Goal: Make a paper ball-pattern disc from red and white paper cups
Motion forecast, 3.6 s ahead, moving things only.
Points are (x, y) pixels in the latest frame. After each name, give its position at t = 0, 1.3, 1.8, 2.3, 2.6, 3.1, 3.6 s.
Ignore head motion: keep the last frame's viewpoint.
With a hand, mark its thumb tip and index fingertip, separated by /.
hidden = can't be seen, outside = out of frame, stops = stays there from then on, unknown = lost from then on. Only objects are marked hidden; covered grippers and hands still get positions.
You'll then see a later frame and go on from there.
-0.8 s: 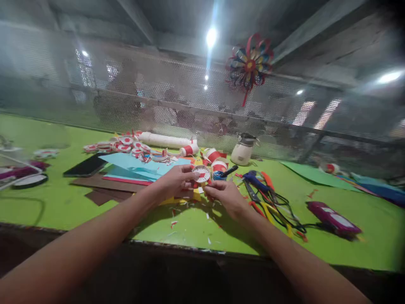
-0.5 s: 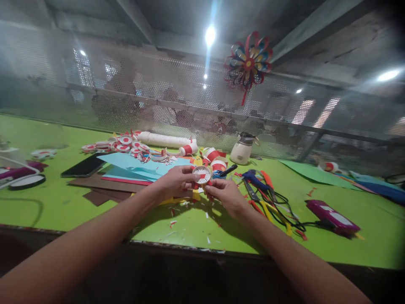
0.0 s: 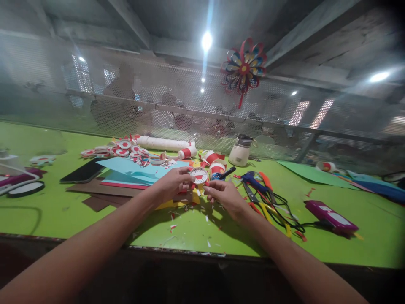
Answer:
red and white patterned paper disc: (199, 177) hidden (130, 140) (128, 142) (128, 142) hidden hidden
right hand: (203, 187)/(203, 189) (205, 185)/(208, 199) (204, 187)/(205, 201) (204, 188)/(209, 202) (204, 187)/(205, 201) (201, 190)/(204, 203) (195, 198)/(201, 203)

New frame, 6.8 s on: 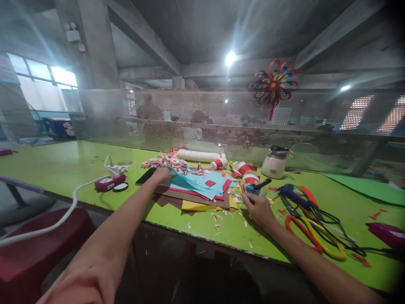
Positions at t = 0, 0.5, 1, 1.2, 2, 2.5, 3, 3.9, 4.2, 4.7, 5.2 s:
white paper cup base: hidden hidden (189, 182) (191, 188) (209, 203) (223, 210) (230, 195) (229, 198) (225, 200) (227, 204) (226, 204)
right hand: (242, 195)/(247, 206) (244, 195)/(249, 207) (242, 195)/(245, 207) (242, 195)/(244, 206) (242, 196)/(242, 205) (230, 222)/(219, 199) (234, 199)/(224, 196) (232, 210)/(224, 195) (228, 213)/(223, 191) (230, 208)/(223, 199) (233, 207)/(226, 200)

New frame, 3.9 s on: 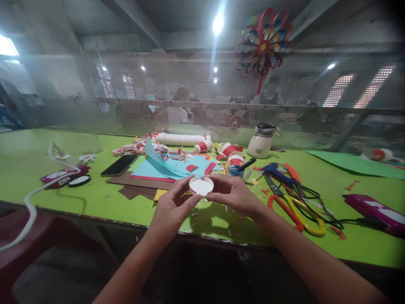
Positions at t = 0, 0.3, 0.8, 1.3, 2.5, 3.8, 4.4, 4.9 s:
white paper cup base: (201, 186) (197, 188) (199, 193) (198, 193) (196, 195) (176, 193) (134, 172) hidden
left hand: (203, 196)/(197, 176) (198, 199)/(195, 176) (188, 202)/(190, 179) (196, 201)/(193, 184) (187, 191)/(195, 187) (177, 200)/(172, 183) (136, 176)/(133, 174) (154, 163)/(153, 159)
right hand: (206, 199)/(200, 181) (203, 202)/(199, 177) (206, 196)/(199, 186) (209, 195)/(200, 187) (206, 198)/(200, 194) (211, 187)/(205, 186) (210, 189)/(204, 191) (210, 192)/(203, 193)

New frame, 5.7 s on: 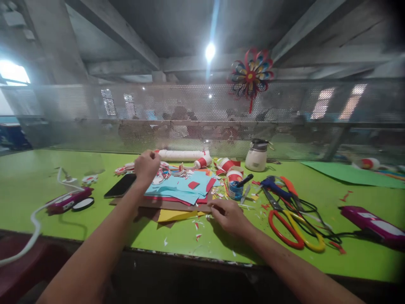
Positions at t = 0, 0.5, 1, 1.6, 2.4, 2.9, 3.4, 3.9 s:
red and white paper cup: (201, 162) (201, 162) (199, 161) (202, 154) (196, 166) (189, 165) (196, 174) hidden
red and white paper cup: hidden hidden hidden hidden (217, 169) (217, 158) (201, 160) (201, 160)
left hand: (157, 155)/(157, 159) (211, 196)/(209, 199) (210, 204)/(209, 204) (209, 196)/(209, 199) (194, 160)/(200, 162) (186, 160)/(190, 164) (194, 167)/(199, 172) unknown
right hand: (213, 208)/(206, 208) (231, 144)/(229, 145) (203, 159)/(202, 156) (205, 155)/(205, 152) (209, 176)/(204, 159) (217, 161)/(215, 152) (204, 146)/(205, 143) (222, 159)/(221, 156)

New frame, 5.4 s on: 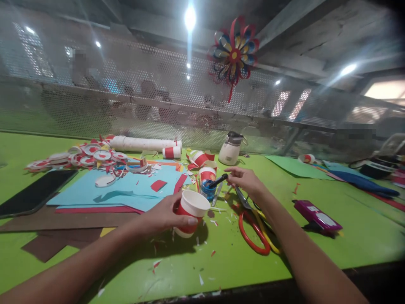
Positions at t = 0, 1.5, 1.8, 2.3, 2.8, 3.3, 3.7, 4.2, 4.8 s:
red and white paper cup: (190, 214) (176, 186) (168, 173) (160, 161) (163, 171) (153, 168) (162, 170) stops
large scissors with orange and yellow handles: (251, 215) (251, 215) (249, 215) (265, 212) (253, 246) (206, 206) (208, 210) stops
left hand: (198, 221)/(202, 203) (178, 181)/(180, 179) (168, 168)/(166, 166) (155, 153)/(158, 149) (157, 163)/(160, 162) (148, 158)/(151, 159) (157, 166)/(157, 153) (153, 165)/(149, 151) (155, 168)/(154, 152)
right hand: (227, 179)/(224, 173) (241, 193)/(241, 195) (258, 228)/(256, 218) (249, 212)/(251, 214) outside/(249, 257) (197, 220)/(196, 200) (202, 223)/(200, 208) (201, 225)/(197, 213) (203, 220)/(194, 215)

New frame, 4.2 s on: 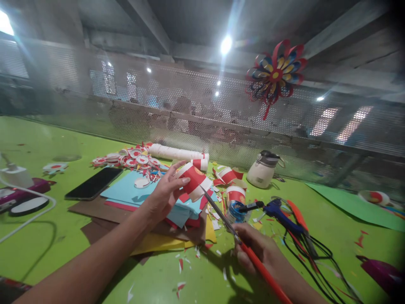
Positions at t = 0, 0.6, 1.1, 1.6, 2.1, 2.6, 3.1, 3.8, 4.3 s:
red and white paper cup: (194, 182) (196, 184) (195, 185) (196, 186) (198, 189) (202, 191) (204, 193) (202, 196) (197, 190)
large scissors with orange and yellow handles: (238, 237) (239, 240) (238, 242) (239, 245) (238, 243) (241, 246) (242, 249) (243, 248) (247, 244)
left hand: (190, 178)/(186, 162) (192, 181)/(190, 164) (193, 183)/(194, 167) (194, 184)/(196, 168) (196, 186)/(198, 172) (201, 191)/(202, 173) (204, 193)/(205, 174) (200, 195)/(205, 179) (193, 190)/(195, 174)
right hand: (233, 254)/(227, 238) (238, 250)/(224, 240) (234, 252)/(224, 239) (231, 253)/(222, 243) (233, 253)/(224, 242) (235, 256)/(224, 244) (233, 256)/(225, 251) (234, 254)/(227, 251) (245, 254)/(233, 251)

